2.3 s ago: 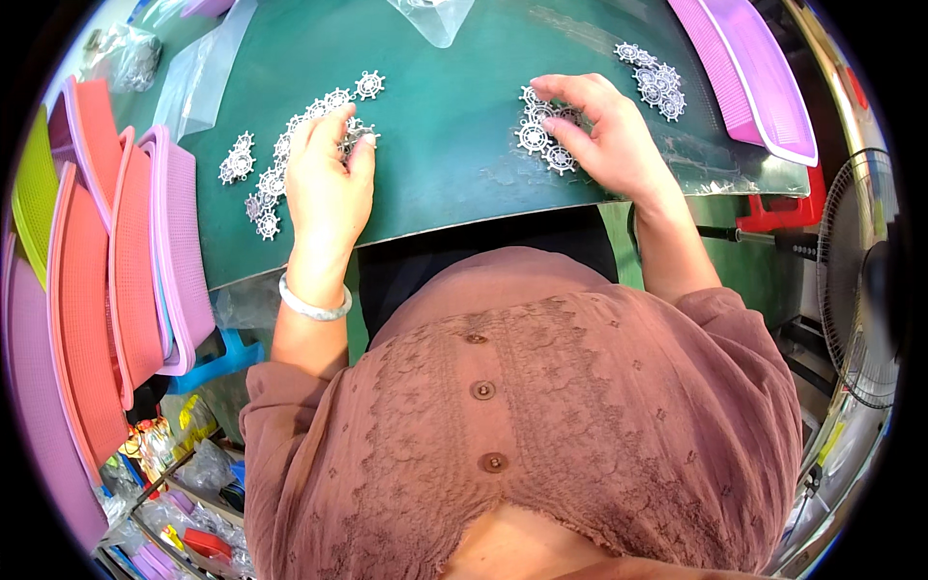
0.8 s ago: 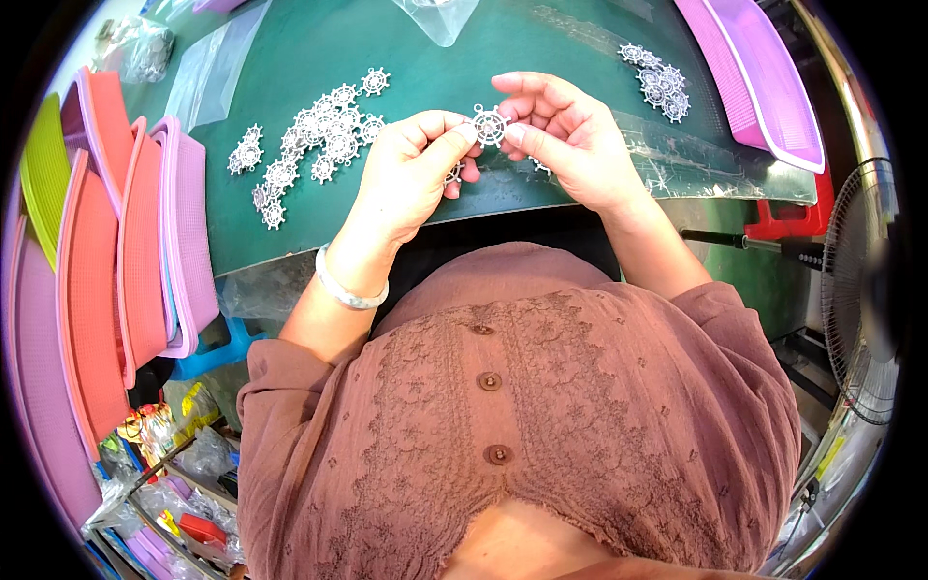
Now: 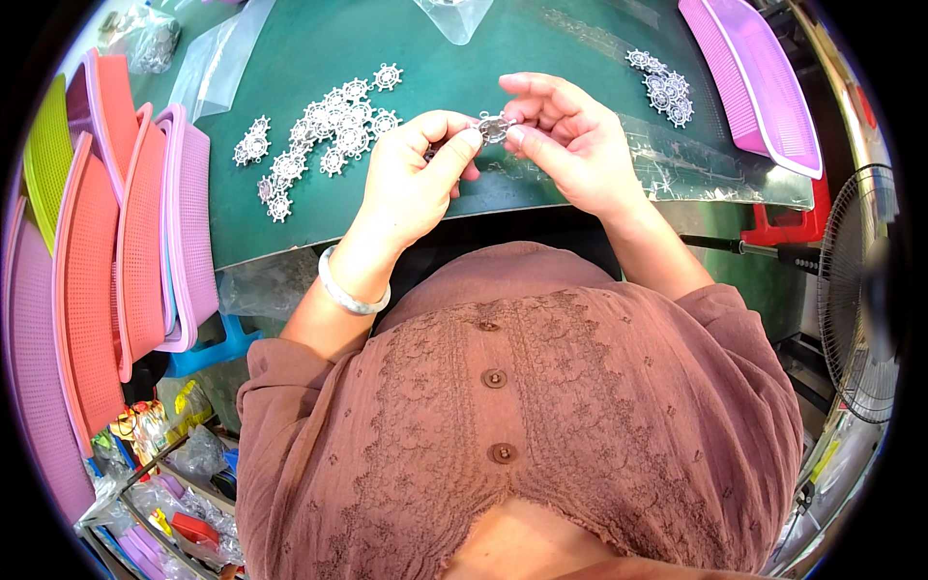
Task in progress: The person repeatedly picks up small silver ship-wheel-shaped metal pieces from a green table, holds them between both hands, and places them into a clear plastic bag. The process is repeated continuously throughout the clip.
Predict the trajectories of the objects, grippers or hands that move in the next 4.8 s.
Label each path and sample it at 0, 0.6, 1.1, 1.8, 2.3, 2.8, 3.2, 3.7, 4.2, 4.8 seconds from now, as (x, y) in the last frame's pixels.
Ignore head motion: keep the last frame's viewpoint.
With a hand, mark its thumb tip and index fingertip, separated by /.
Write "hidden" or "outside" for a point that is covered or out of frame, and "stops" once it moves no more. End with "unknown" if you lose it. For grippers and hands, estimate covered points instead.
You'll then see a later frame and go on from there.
silver ship-wheel charm: (493, 129) (484, 131) (478, 132) (468, 130) (468, 141) (476, 144) (474, 141) (469, 146) stops
bunch of silver ship-wheel charms: (434, 152) (420, 161) (419, 163) (407, 157) (421, 167) (422, 166) (414, 160) (432, 179) (433, 190) (430, 190)
left hand: (477, 134)/(484, 135) (467, 143)/(466, 124) (462, 148)/(461, 126) (453, 139)/(451, 123) (466, 151)/(458, 123) (467, 153)/(465, 140) (462, 144)/(461, 135) (452, 142)/(456, 133) (440, 144)/(456, 141) (438, 142)/(454, 143)
right hand: (516, 134)/(503, 84) (503, 143)/(494, 82) (505, 141)/(500, 78) (495, 147)/(487, 86) (500, 140)/(491, 82) (498, 146)/(495, 82) (499, 150)/(491, 83) (495, 148)/(486, 88) (491, 135)/(478, 90) (491, 132)/(476, 96)

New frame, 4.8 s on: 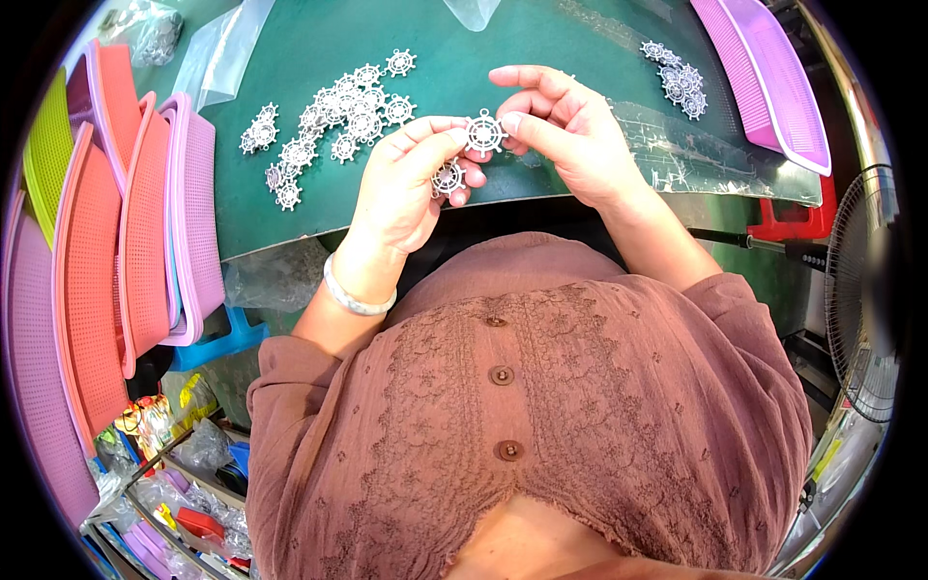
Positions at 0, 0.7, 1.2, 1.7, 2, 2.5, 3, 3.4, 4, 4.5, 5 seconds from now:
silver ship-wheel charm: (484, 133) (476, 139) (471, 145) (482, 139) (486, 145) (490, 135) (495, 133) (467, 157) (466, 155) (470, 154) hidden
silver ship-wheel charm: hidden hidden hidden hidden hidden hidden hidden hidden (561, 88) (553, 74) (507, 107)
bunch of silver ship-wheel charms: (447, 177) (440, 174) (438, 173) (443, 181) (456, 178) (465, 175) (470, 171) (462, 165) (461, 160) (467, 161) (473, 159)
left hand: (455, 128)/(471, 130) (447, 122)/(468, 124) (442, 115)/(466, 123) (453, 128)/(477, 129) (473, 146)/(482, 119) (477, 148)/(488, 114) (484, 146)/(494, 113) (468, 122)/(473, 125) (471, 128)/(487, 109) (485, 117)/(495, 107) (486, 117)/(496, 111)
right hand: (510, 118)/(494, 82) (503, 140)/(487, 92) (495, 158)/(478, 105) (510, 139)/(495, 93) (522, 132)/(506, 82) (522, 135)/(512, 80) (528, 134)/(519, 80) (549, 113)/(545, 65) (581, 97)/(564, 52) (568, 88)/(560, 29) (528, 119)/(524, 51)

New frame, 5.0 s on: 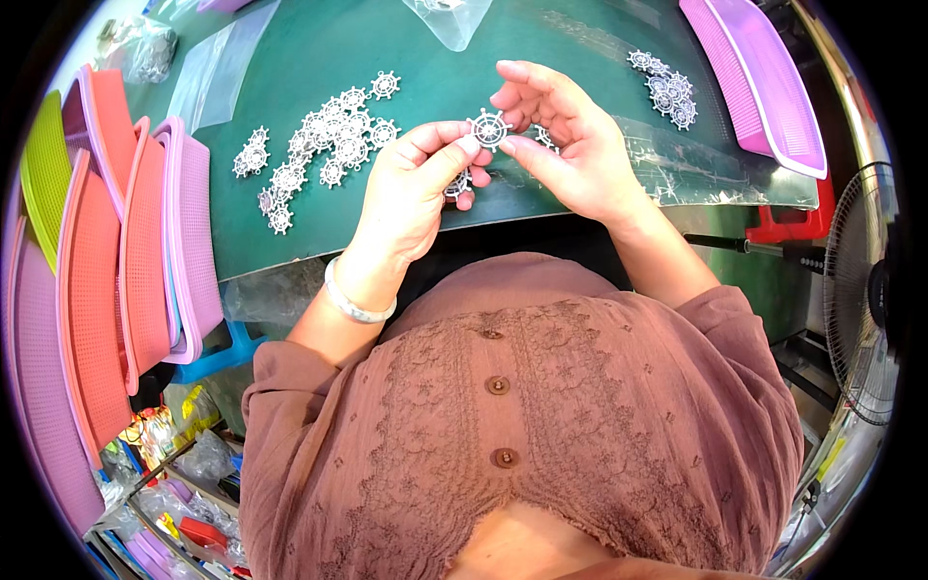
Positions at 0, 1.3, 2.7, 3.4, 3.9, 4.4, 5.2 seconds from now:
silver ship-wheel charm: (489, 129) (481, 142) (484, 144) (483, 150) (483, 145) (483, 151) (491, 147)
bunch of silver ship-wheel charms: (457, 183) (425, 167) (429, 174) (435, 182) (422, 183) stops
left hand: (468, 140)/(479, 132) (458, 148)/(470, 137) (470, 160)/(466, 148) (478, 172)/(470, 158) (459, 159)/(459, 150) (466, 164)/(462, 152) (467, 164)/(465, 152)
right hand: (509, 141)/(503, 72) (497, 147)/(486, 91) (501, 149)/(489, 94) (503, 141)/(494, 83) (509, 143)/(498, 79) (502, 154)/(486, 98) (501, 153)/(487, 101)

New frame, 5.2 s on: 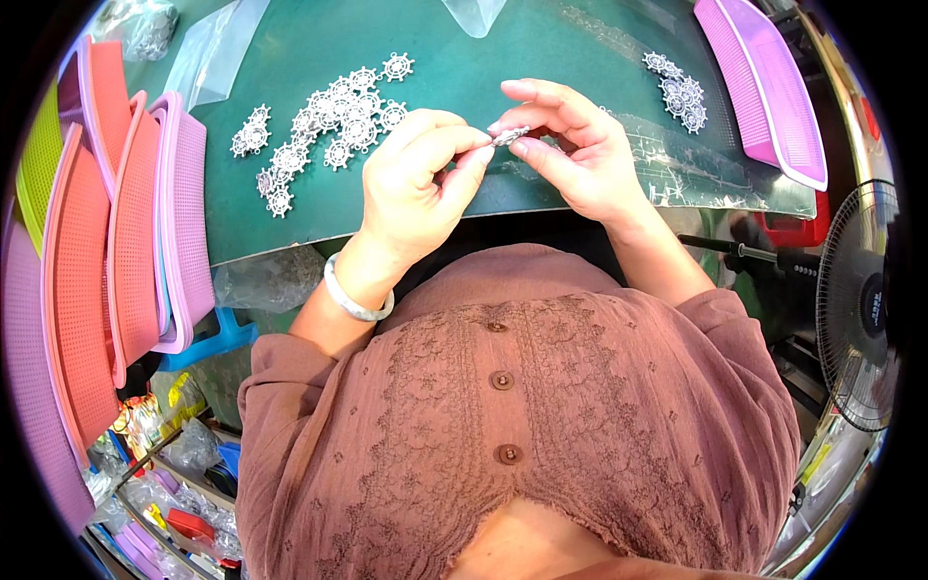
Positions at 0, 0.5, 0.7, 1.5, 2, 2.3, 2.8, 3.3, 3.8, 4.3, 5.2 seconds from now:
bunch of silver ship-wheel charms: (438, 171) (439, 173) (439, 171) (433, 174) (430, 177) (458, 202) (428, 173) stops
left hand: (483, 152)/(483, 140) (484, 157)/(479, 142) (483, 156)/(481, 143) (484, 163)/(485, 149) (481, 160)/(473, 147) (481, 163)/(486, 165) (474, 158)/(480, 154) (473, 154)/(478, 151) (468, 146)/(475, 145) (466, 142)/(476, 140) (468, 147)/(475, 132)
right hand: (518, 143)/(508, 89) (521, 144)/(507, 90) (518, 142)/(504, 91) (517, 150)/(497, 91) (526, 145)/(511, 91) (538, 145)/(511, 97) (539, 139)/(527, 85) (533, 148)/(524, 91) (520, 151)/(507, 95) (514, 149)/(504, 98) (516, 147)/(516, 81)

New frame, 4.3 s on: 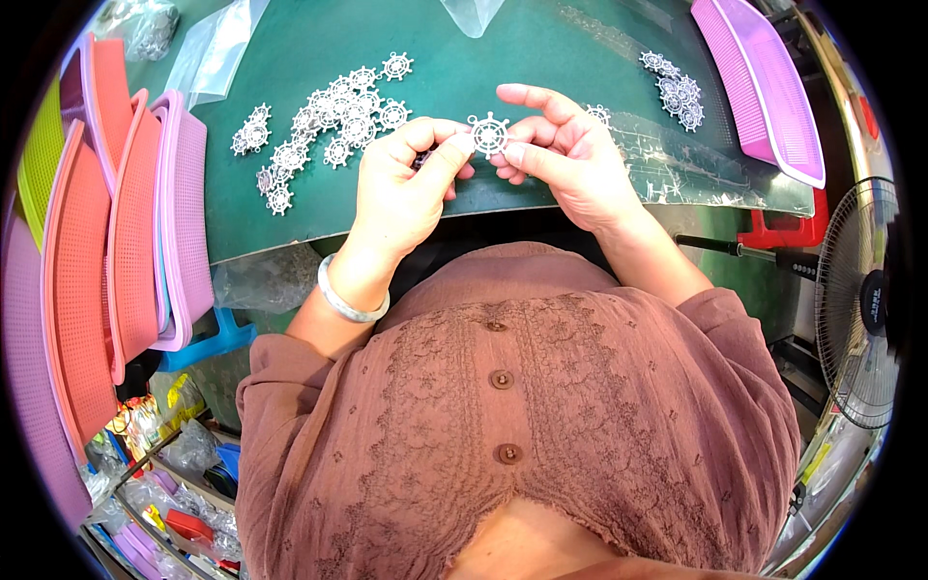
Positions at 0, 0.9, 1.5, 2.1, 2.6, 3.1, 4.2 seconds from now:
silver ship-wheel charm: (489, 136) (495, 136) (495, 136) (491, 135) (494, 81) hidden hidden
bunch of silver ship-wheel charms: (423, 159) (423, 166) (427, 168) (424, 163) (447, 178) (427, 163) hidden
right hand: (512, 146)/(502, 96) (514, 145)/(514, 80) (526, 136)/(534, 80) (525, 137)/(536, 79) (536, 85)/(541, 17) outside (581, 132)/(553, 77)

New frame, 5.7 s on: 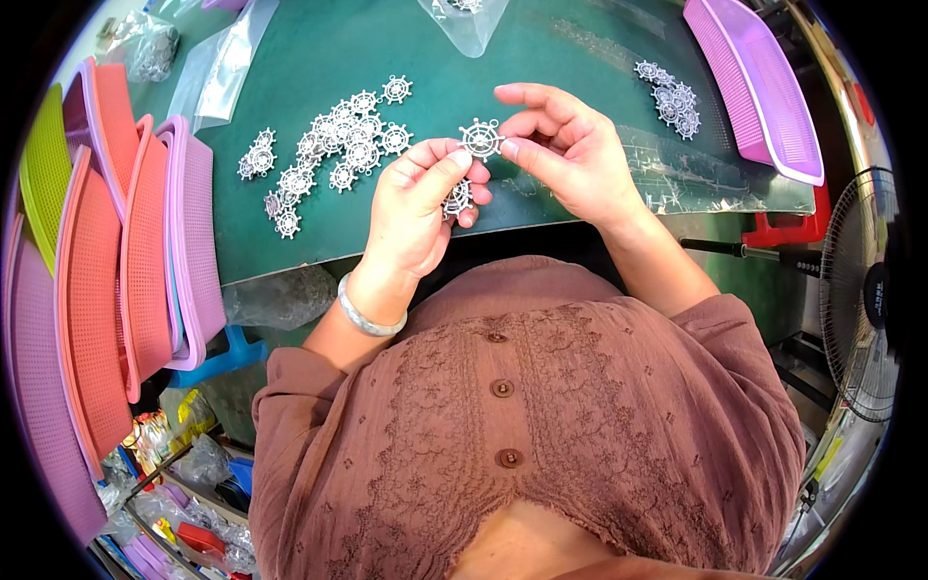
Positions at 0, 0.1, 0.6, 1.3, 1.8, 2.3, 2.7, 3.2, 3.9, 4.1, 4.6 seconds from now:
silver ship-wheel charm: (481, 139) (482, 140) (485, 146) (480, 146) (485, 154) (484, 152) (483, 152) (484, 147) (478, 152) (474, 153) (469, 156)
bunch of silver ship-wheel charms: (455, 197) (458, 199) (462, 203) (432, 181) (438, 186) (425, 183) (418, 182) (419, 188) (413, 187) (409, 182) (435, 196)
left hand: (461, 152)/(467, 152) (464, 155)/(471, 154) (474, 161)/(477, 160) (468, 162)/(468, 160) (468, 173)/(468, 169) (463, 162)/(467, 159) (453, 157)/(462, 155) (455, 163)/(468, 151) (455, 161)/(468, 142) (454, 151)/(466, 145) (446, 147)/(458, 157)
right hand: (508, 146)/(499, 97) (509, 143)/(500, 95) (514, 140)/(499, 94) (507, 147)/(497, 94) (506, 149)/(495, 98) (507, 149)/(494, 101) (505, 148)/(489, 115) (503, 143)/(486, 120) (498, 154)/(475, 142) (498, 153)/(478, 144) (500, 148)/(488, 158)

